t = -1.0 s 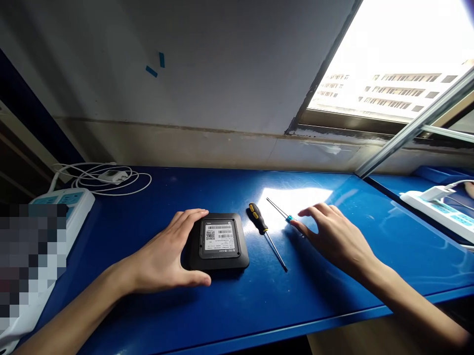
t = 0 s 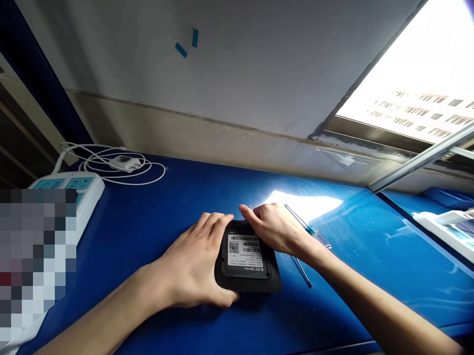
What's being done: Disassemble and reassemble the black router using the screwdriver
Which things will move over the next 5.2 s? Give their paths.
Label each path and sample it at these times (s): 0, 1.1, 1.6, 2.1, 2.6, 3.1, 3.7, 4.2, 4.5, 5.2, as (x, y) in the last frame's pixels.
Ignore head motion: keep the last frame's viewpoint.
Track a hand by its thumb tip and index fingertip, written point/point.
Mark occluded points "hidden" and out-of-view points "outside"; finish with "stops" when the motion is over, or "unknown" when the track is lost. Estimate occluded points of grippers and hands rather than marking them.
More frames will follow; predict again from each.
black and yellow screwdriver: (299, 266) (299, 266) (299, 266) (299, 266) (299, 266) (299, 266) (299, 266) (299, 266) (299, 266) (278, 238)
black router cover with label and metal plate: (247, 255) (248, 251) (268, 222) (262, 232) (272, 233) (273, 216) (245, 208) (239, 212) (251, 195) (248, 249)
black router body with green circuit board: (245, 269) (239, 261) (220, 256) (160, 270) stops
left hand: (231, 295)/(235, 221) (220, 288)/(227, 209) (200, 289)/(211, 209) (163, 291)/(187, 213) (263, 267)/(284, 210) (275, 252)/(281, 187) (243, 228)/(241, 172) (230, 232)/(235, 178) (242, 217)/(235, 160) (234, 286)/(235, 207)
right hand: (241, 205)/(267, 226) (264, 290)/(270, 212) (274, 251)/(286, 193) (268, 263)/(276, 198) (267, 265)/(277, 197) (274, 265)/(293, 183) (246, 244)/(249, 180) (248, 242)/(247, 179) (259, 224)/(262, 156) (262, 287)/(251, 199)

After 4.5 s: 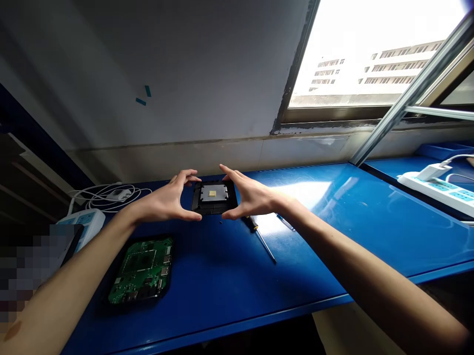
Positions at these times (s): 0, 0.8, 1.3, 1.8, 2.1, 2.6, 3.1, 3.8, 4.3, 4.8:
black and yellow screwdriver: (256, 230) (252, 222) (250, 218) (258, 200) (249, 205) (248, 206) (248, 206) (248, 210) stops
black router cover with label and metal plate: (214, 197) (216, 241) (223, 258) (231, 265) stops
left hand: (204, 216)/(198, 172) (205, 272)/(205, 209) (217, 286)/(222, 231) (220, 292)/(224, 239) stops
right hand: (222, 219)/(219, 164) (231, 270)/(214, 200) (237, 214)/(242, 205) (256, 198)/(258, 170) (246, 211)/(245, 186) (248, 212)/(251, 186) (247, 213)/(251, 186) (248, 209)/(250, 195) (236, 224)/(250, 199) (241, 215)/(250, 197)

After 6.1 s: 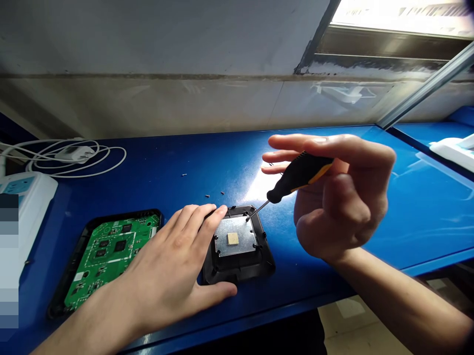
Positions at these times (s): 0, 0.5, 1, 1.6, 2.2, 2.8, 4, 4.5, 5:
black and yellow screwdriver: (290, 181) (291, 187) (291, 184) (287, 172) (292, 170) (299, 168) (301, 162) (301, 166) (295, 166)
small black screw: (247, 218) (248, 218) (248, 218) (247, 219) (253, 217) (258, 216) (260, 215) stops
left hand: (229, 279)/(227, 209) (229, 279)/(227, 209) (230, 279)/(228, 209) (229, 280)/(228, 210) (223, 273)/(228, 212) (217, 272)/(229, 212) (217, 276)/(228, 213) stops
right hand: (325, 181)/(316, 141) (307, 198)/(312, 147) (282, 186)/(305, 146) (288, 170)/(306, 128) (301, 170)/(308, 128) (275, 180)/(302, 141) (297, 155)/(308, 128) (283, 173)/(299, 132) (289, 165)/(302, 127)

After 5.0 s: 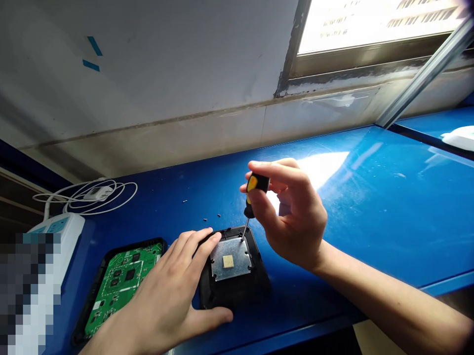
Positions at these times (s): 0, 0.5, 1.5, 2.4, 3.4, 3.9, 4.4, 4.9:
black and yellow screwdriver: (253, 197) (257, 194) (264, 180) (264, 175) (268, 179) (257, 204) (252, 212) (255, 240)
small black screw: (241, 241) (243, 239) (235, 219) (245, 216) (245, 217) hidden hidden hidden
right hand: (253, 195)/(249, 169) (261, 187)/(252, 162) (254, 180)/(268, 155) (254, 170)/(264, 146) (259, 176)/(267, 143) (243, 214)/(246, 184) (240, 222)/(239, 199) (257, 233)/(246, 215)

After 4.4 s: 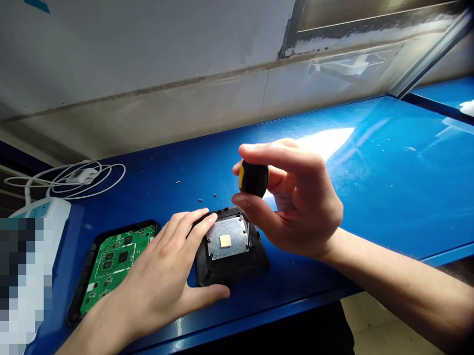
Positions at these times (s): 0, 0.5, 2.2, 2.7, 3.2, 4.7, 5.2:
black and yellow screwdriver: (253, 184) (257, 217) hidden (263, 220) hidden (263, 217) (266, 218)

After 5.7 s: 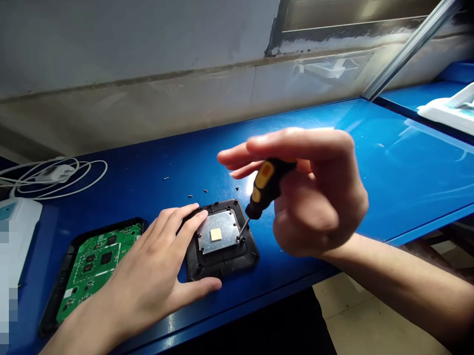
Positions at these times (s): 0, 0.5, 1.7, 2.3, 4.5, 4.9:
black and yellow screwdriver: (263, 191) (255, 198) (250, 143) (247, 144) hidden (248, 147)
small black screw: (238, 239) (221, 244) (219, 185) (217, 187) hidden (223, 187)
left hand: (213, 269)/(209, 214) (214, 273)/(208, 216) (213, 275)/(209, 213) (207, 274)/(209, 215) (212, 271)/(212, 210) (228, 263)/(214, 195)

